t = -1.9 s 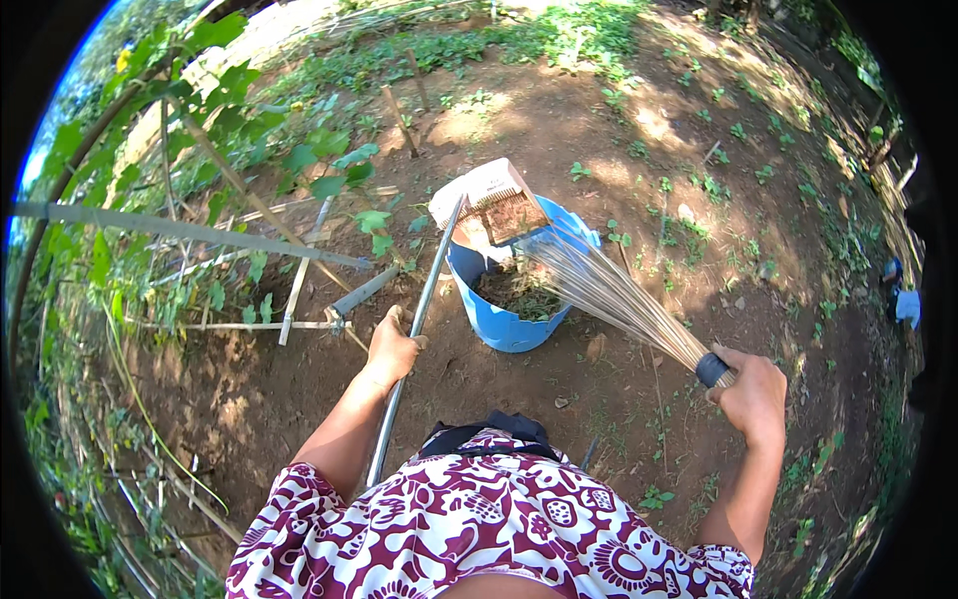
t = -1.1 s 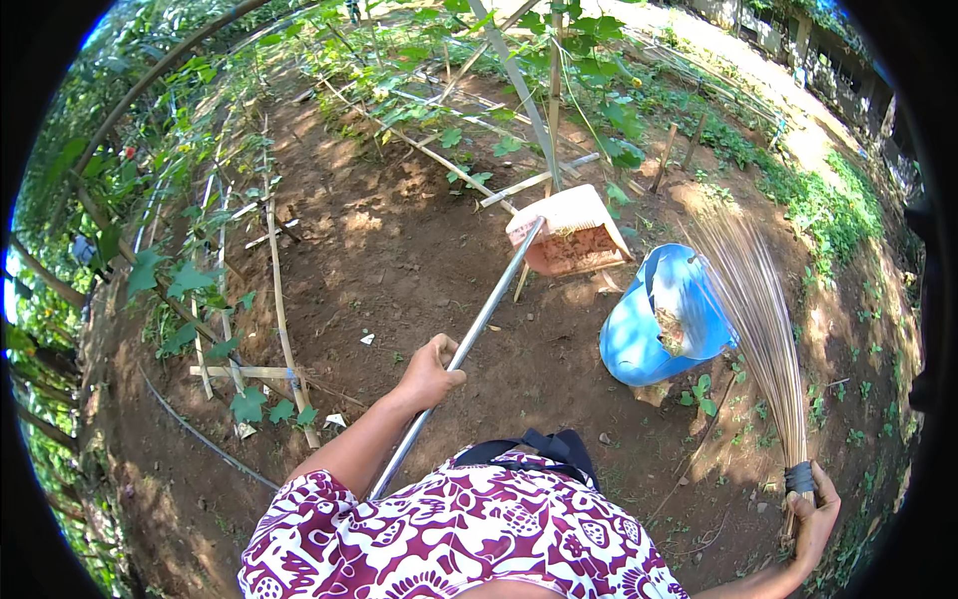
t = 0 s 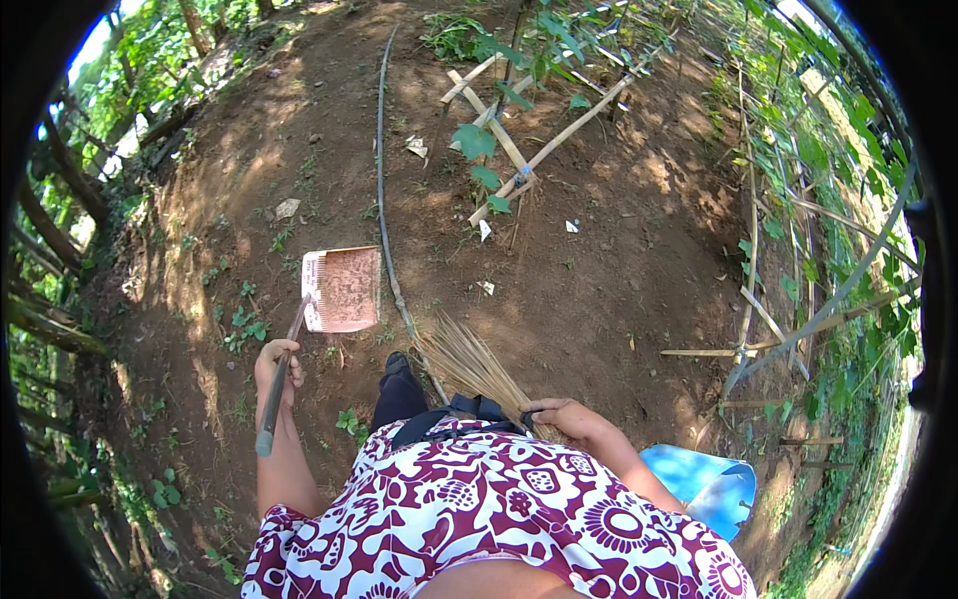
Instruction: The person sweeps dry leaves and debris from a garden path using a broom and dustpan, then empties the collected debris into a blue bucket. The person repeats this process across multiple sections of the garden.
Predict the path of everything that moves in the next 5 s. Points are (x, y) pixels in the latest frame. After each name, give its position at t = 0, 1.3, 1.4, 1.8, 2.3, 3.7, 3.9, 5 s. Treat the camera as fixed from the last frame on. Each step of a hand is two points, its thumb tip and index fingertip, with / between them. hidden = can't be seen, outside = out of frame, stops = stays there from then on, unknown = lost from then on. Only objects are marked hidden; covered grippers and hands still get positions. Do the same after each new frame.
pink long-handled dustpan: (341, 289) (273, 141) (273, 118) (290, 88) (348, 22) outside outside outside
stick broom: (482, 380) (348, 127) (351, 114) (372, 79) (410, 35) outside outside outside
left hand: (282, 346)/(292, 345) (177, 135)/(176, 135) (182, 110)/(182, 112) (230, 59)/(230, 60) (345, 7)/(346, 7) outside outside outside
right hand: (535, 418)/(523, 410) (367, 142)/(360, 151) (366, 128)/(361, 135) (375, 91)/(374, 97) (394, 52)/(402, 57) outside outside outside

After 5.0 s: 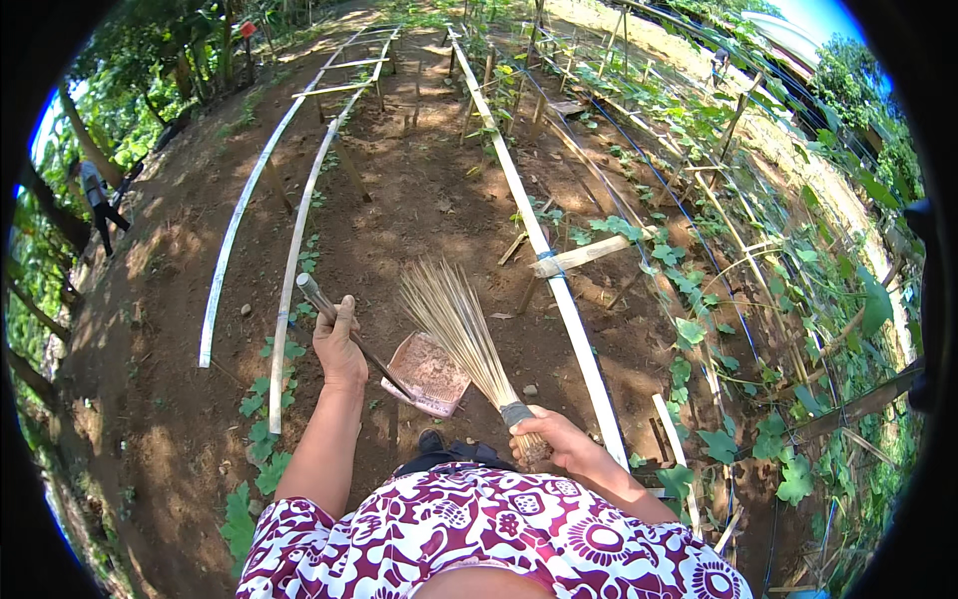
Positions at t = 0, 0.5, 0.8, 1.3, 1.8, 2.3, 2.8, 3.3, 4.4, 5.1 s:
pink long-handled dustpan: (428, 374) (414, 210) (424, 147) (413, 109) (412, 74) (420, 59) (414, 50) (417, 36) (415, 22) (420, 17)
stick broom: (476, 356) (441, 208) (441, 156) (428, 110) (425, 80) (429, 59) (422, 46) (422, 36) (418, 24) (424, 16)
left hand: (346, 299)/(344, 311) (358, 152)/(354, 159) (360, 110)/(357, 114) (361, 85)/(358, 88) (380, 56)/(376, 58) (390, 44)/(388, 46) (390, 39)/(388, 40) (398, 27)/(396, 28) (398, 18)/(397, 19) (404, 13)/(402, 13)
right hand: (515, 428)/(512, 416) (469, 257)/(470, 256) (463, 181)/(464, 186) (445, 122)/(445, 128) (433, 89)/(434, 94) (437, 63)/(437, 68) (430, 50)/(430, 53) (428, 38)/(428, 42) (423, 25)/(423, 28) (430, 17)/(429, 20)

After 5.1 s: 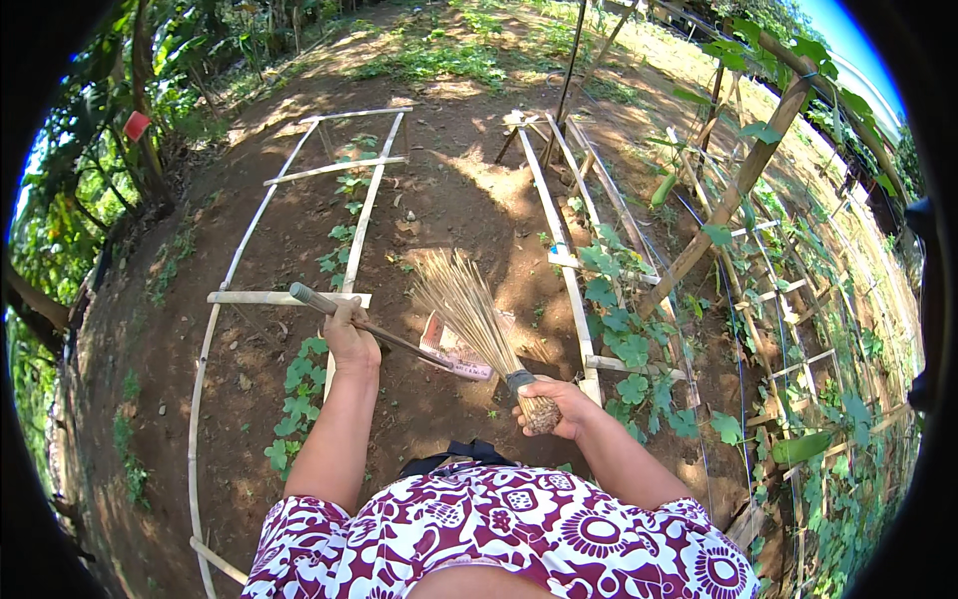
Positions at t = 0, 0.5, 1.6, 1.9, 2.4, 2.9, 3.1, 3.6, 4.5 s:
pink long-handled dustpan: (463, 343) (466, 221) (463, 98) (458, 79) (475, 64) (500, 61) (507, 58) (521, 48) (575, 66)
stick broom: (488, 337) (490, 230) (465, 100) (459, 82) (480, 68) (497, 70) (508, 64) (527, 53) (578, 69)
left hand: (354, 299)/(343, 311) (383, 184)/(378, 190) (416, 85)/(412, 88) (429, 66)/(425, 67) (446, 51)/(442, 52) (469, 44)/(466, 45) (483, 43)/(480, 43) (513, 39)/(509, 38) (572, 51)/(571, 50)
right hand: (525, 392)/(520, 386) (516, 262)/(512, 265) (473, 106)/(474, 112) (467, 88)/(467, 94) (484, 73)/(484, 78) (497, 74)/(499, 78) (504, 67)/(507, 71) (516, 53)/(523, 60) (567, 67)/(567, 71)

